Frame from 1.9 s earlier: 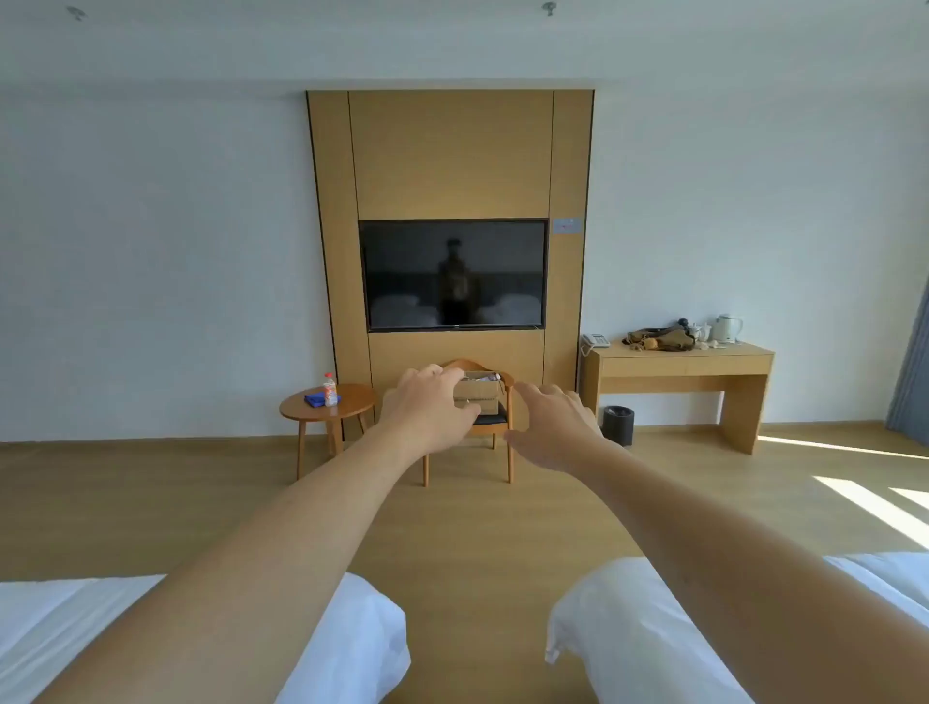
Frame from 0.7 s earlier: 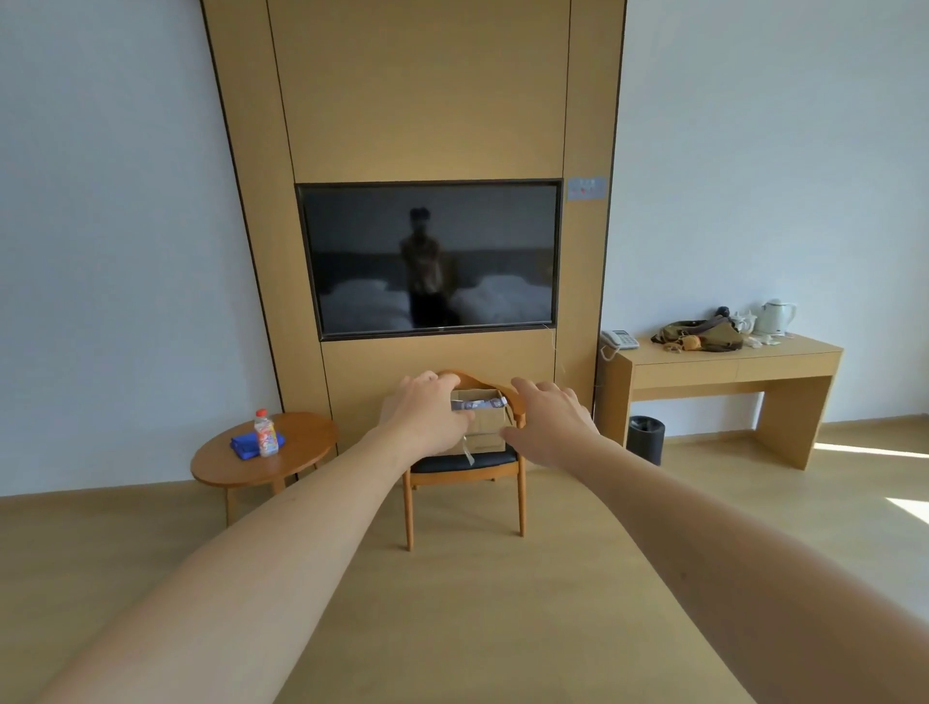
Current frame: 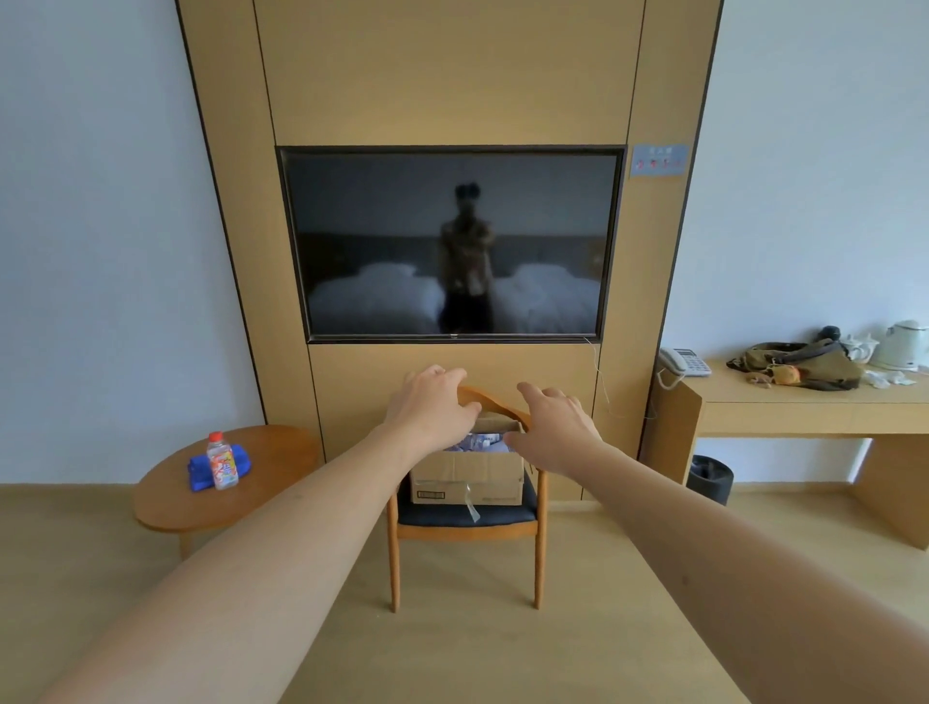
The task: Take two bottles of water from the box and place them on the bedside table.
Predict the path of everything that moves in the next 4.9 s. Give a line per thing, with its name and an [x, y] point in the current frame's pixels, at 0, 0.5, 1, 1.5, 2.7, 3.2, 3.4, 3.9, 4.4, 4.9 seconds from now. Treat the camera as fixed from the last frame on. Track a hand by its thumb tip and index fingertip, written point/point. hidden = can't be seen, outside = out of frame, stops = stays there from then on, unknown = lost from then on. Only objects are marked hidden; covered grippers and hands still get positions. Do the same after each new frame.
clear water bottle with white cap: hidden [465, 440] [465, 440] [465, 440] [469, 438] [471, 356] [483, 326] [520, 285] [573, 301] [647, 347]
clear water bottle with white cap: hidden [499, 446] [499, 446] [499, 446] [496, 449] [495, 370] [505, 332] [541, 296] [591, 313] [648, 388]
left hand: [479, 399]/[465, 366] [457, 329]/[452, 311] [463, 330]/[459, 318] [475, 380]/[469, 378] [458, 437]/[466, 431] [480, 352]/[476, 356] [498, 315]/[491, 324] [532, 275]/[530, 281] [580, 292]/[584, 295] [643, 333]/[663, 341]
right hand: [509, 430]/[517, 382] [475, 348]/[489, 318] [476, 345]/[485, 327] [490, 388]/[492, 380] [479, 457]/[487, 453] [496, 359]/[490, 368] [496, 321]/[497, 333] [533, 284]/[540, 290] [580, 291]/[589, 297] [633, 342]/[649, 357]

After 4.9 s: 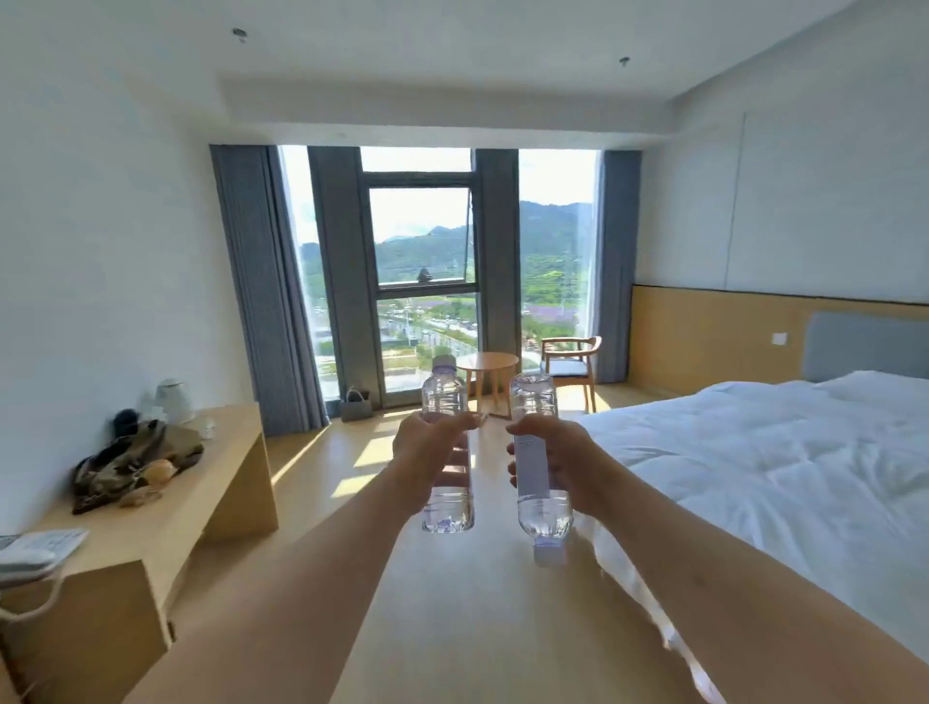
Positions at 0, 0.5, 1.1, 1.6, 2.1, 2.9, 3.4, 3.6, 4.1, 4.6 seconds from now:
clear water bottle with white cap: [446, 446] [831, 434] outside outside outside outside outside outside outside outside
clear water bottle with white cap: [540, 464] outside outside outside outside outside outside outside outside outside
left hand: [482, 421]/[461, 424] [878, 421]/[851, 423] outside outside outside outside outside outside outside outside
right hand: [506, 433]/[509, 440] [900, 438]/[904, 447] outside outside outside outside outside outside outside outside

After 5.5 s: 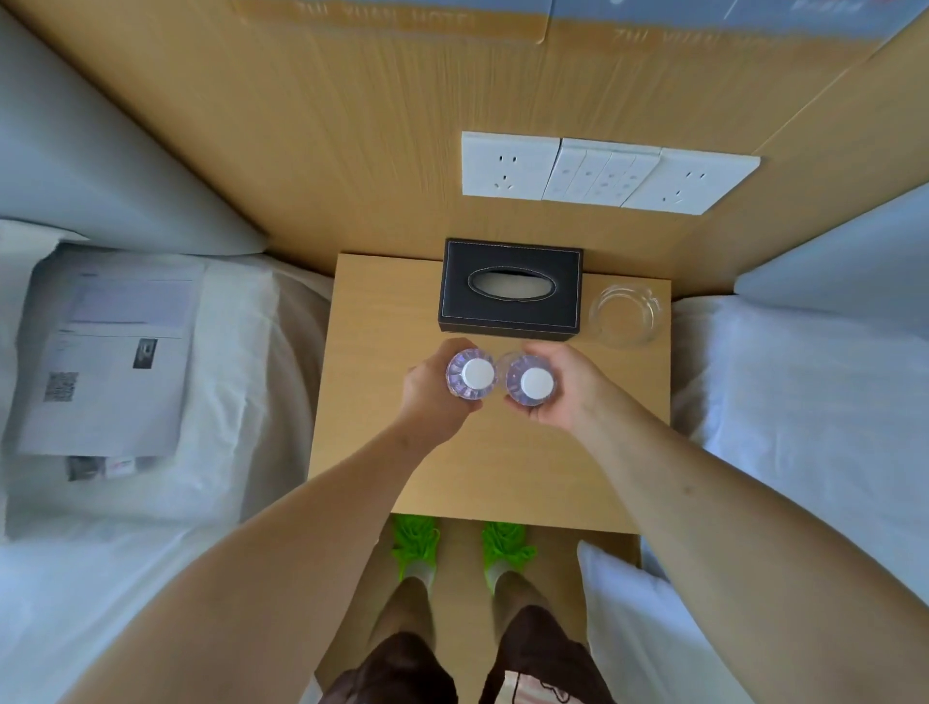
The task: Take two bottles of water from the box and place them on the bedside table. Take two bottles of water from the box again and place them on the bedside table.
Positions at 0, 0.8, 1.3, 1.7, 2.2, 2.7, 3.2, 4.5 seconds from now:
clear water bottle with white cap: [470, 375] [459, 365] [465, 359] [470, 350] [469, 362] [444, 423] hidden hidden
clear water bottle with white cap: [528, 379] [510, 367] [513, 362] [511, 349] [512, 356] [515, 388] [515, 388] hidden
left hand: [477, 402]/[470, 352] [469, 345]/[453, 330] [479, 333]/[467, 328] [494, 321]/[466, 328] [487, 319]/[459, 302] [732, 72]/outside unknown
right hand: [516, 351]/[517, 359] [524, 364]/[507, 328] [526, 345]/[517, 319] [520, 344]/[510, 312] [524, 343]/[525, 297] [745, 201]/[843, 42] unknown

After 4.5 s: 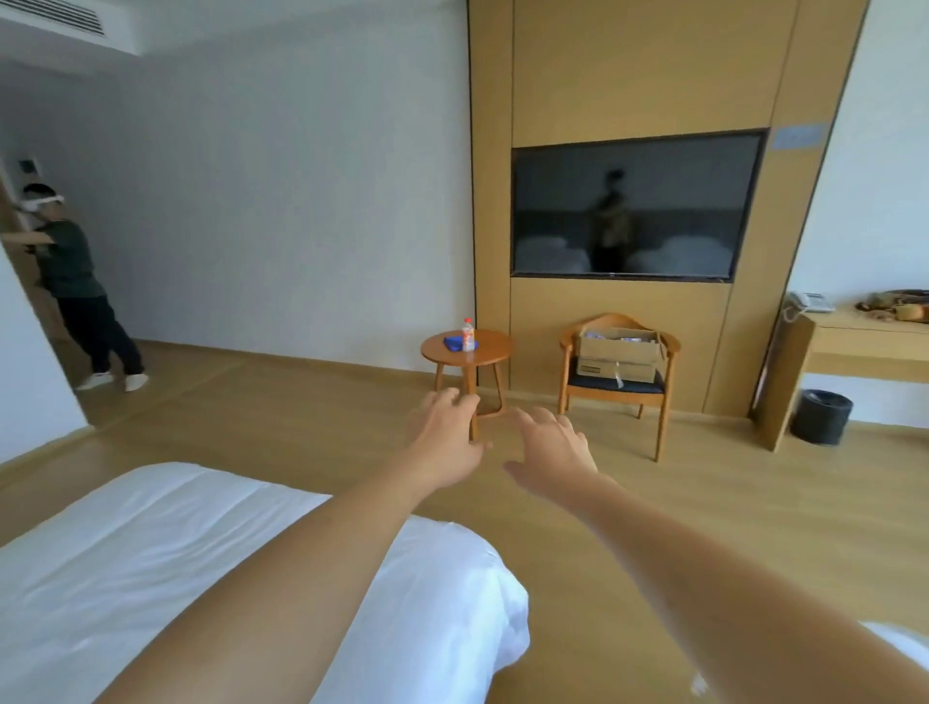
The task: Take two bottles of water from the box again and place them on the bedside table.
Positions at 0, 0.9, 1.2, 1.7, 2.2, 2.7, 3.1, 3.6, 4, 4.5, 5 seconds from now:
clear water bottle with white cap and printed label: hidden hidden hidden [600, 337] [600, 337] [600, 337] [600, 337] [600, 337] [605, 347] [605, 343] [613, 312]
clear water bottle with white cap and printed label: hidden hidden hidden hidden hidden [630, 350] [630, 350] [630, 350] [630, 351] [628, 349] [631, 326]
left hand: [488, 443]/[471, 401] [606, 354]/[599, 330] [621, 331]/[615, 312] [622, 306]/[620, 294] [620, 304]/[618, 295] [621, 313]/[617, 306] [621, 322]/[617, 320] [607, 337]/[608, 336] [600, 345]/[605, 348] [601, 341]/[604, 343] [619, 312]/[615, 314]
right hand: [506, 465]/[509, 414] [629, 365]/[638, 337] [635, 342]/[644, 319] [628, 317]/[636, 303] [626, 310]/[630, 301] [626, 319]/[628, 313] [623, 329]/[626, 327] [619, 341]/[623, 342] [625, 353]/[623, 351] [622, 352]/[626, 348] [625, 320]/[628, 328]

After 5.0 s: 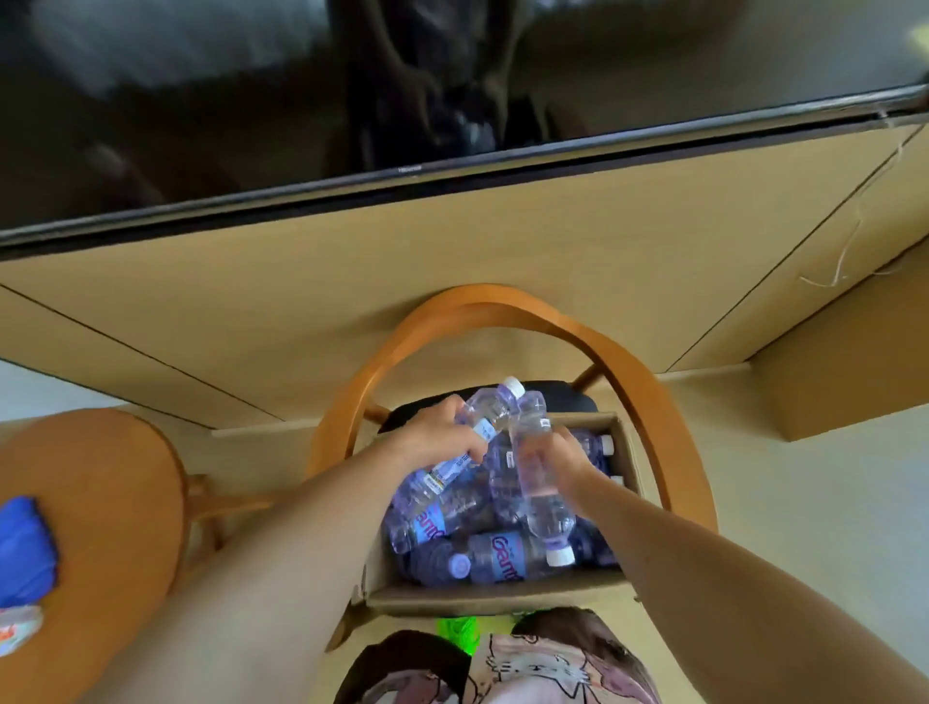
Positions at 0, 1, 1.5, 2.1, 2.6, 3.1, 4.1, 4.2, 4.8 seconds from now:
clear water bottle with white cap and printed label: [459, 443] outside hidden hidden hidden hidden hidden hidden hidden
clear water bottle with white cap and printed label: [541, 478] outside hidden hidden hidden hidden hidden hidden hidden
left hand: [483, 452]/[468, 418] outside unknown
right hand: [515, 446]/[526, 441] outside unknown

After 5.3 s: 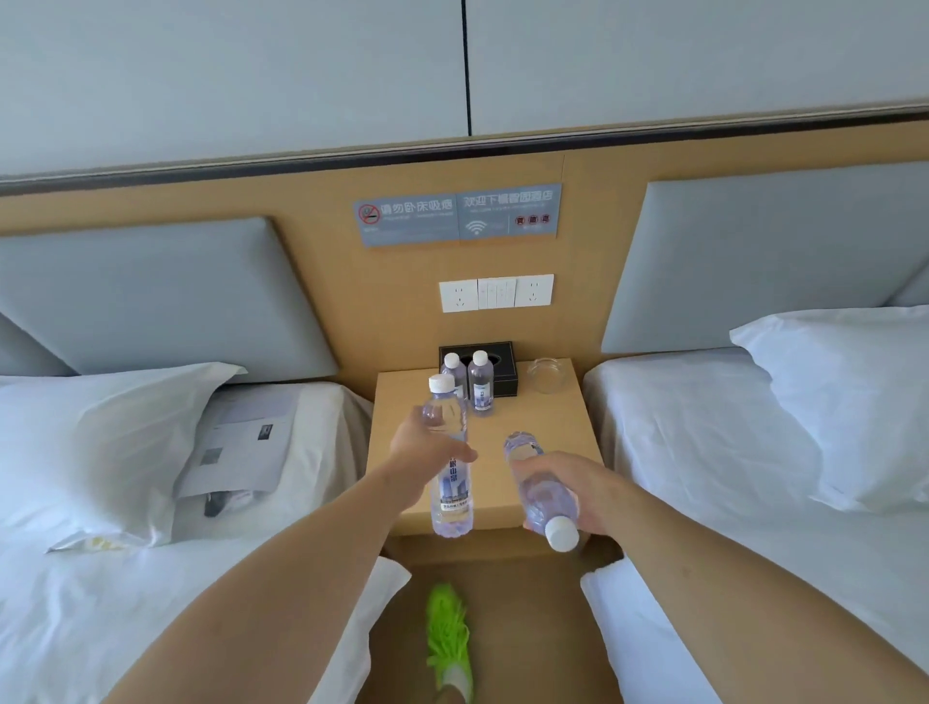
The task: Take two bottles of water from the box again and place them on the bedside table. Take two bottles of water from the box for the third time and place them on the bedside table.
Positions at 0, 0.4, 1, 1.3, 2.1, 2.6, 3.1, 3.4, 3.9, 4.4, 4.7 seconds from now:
clear water bottle with white cap and printed label: [449, 457] [430, 394] [454, 390] [466, 389] [471, 385] [465, 370] [461, 377] [461, 377] hidden hidden hidden
clear water bottle with white cap and printed label: [541, 491] [509, 430] [511, 389] [502, 367] [500, 362] [499, 353] [496, 356] [496, 356] hidden hidden hidden
left hand: [478, 456]/[444, 417] [454, 400]/[433, 378] [460, 418]/[455, 392] [470, 413]/[467, 389] [469, 407]/[467, 383] [465, 391]/[460, 367] [479, 281]/[475, 251] [564, 279]/[569, 236] outside unknown
right hand: [508, 473]/[521, 481] [496, 449]/[509, 436] [519, 400]/[516, 388] [509, 381]/[499, 369] [509, 374]/[496, 358] [510, 366]/[494, 343] [520, 298]/[520, 263] [588, 299]/[612, 260] outside unknown

